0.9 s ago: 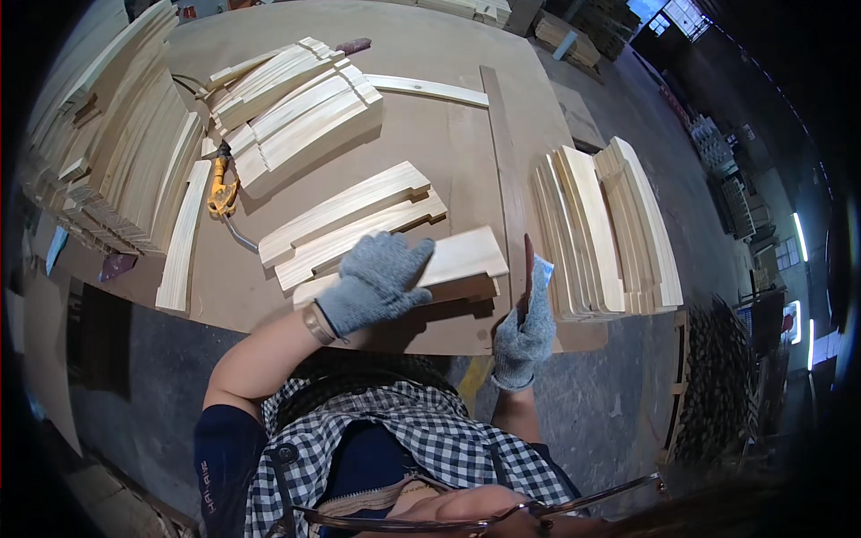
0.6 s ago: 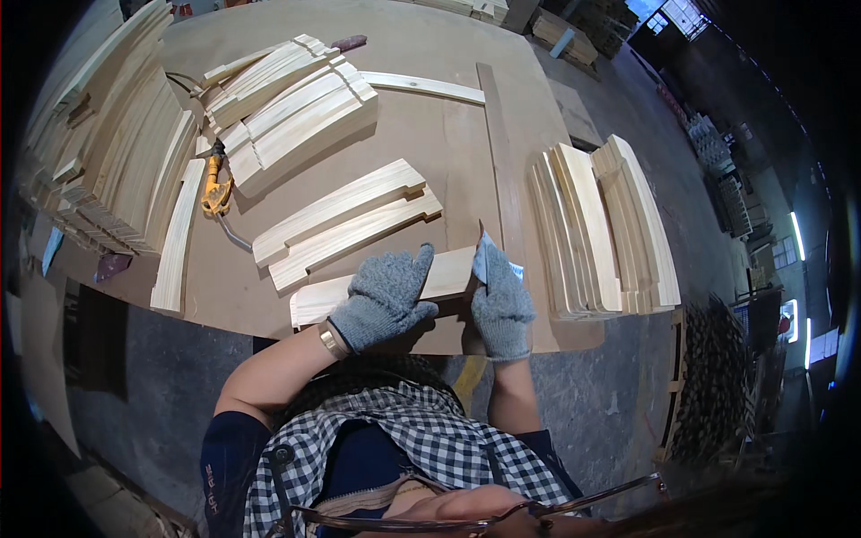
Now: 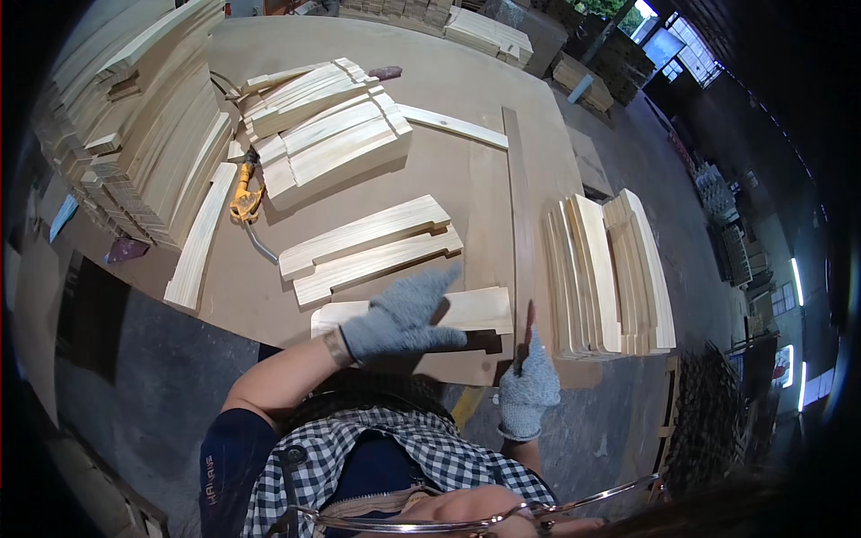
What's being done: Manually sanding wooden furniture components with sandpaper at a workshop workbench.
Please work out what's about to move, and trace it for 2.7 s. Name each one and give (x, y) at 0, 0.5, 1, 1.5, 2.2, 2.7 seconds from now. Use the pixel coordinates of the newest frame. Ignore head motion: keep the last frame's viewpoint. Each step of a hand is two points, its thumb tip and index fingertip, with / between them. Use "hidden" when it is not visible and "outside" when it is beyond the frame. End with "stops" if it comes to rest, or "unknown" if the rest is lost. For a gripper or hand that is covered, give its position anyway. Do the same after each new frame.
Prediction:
reddish sandpaper piece: (529, 324) (525, 313) (512, 316) (508, 347) (535, 317) (512, 327)
notched pale wooden slat: (365, 233) (388, 236) (422, 306) (425, 309) (425, 303) (420, 304)
left hand: (456, 330)/(446, 262) (396, 266)/(402, 214) (448, 334)/(447, 285) (447, 335)/(447, 284) (450, 323)/(442, 282) (454, 330)/(444, 278)
right hand: (520, 349)/(529, 316) (515, 344)/(526, 314) (510, 342)/(518, 310) (504, 377)/(512, 343) (530, 337)/(543, 303) (510, 352)/(512, 319)

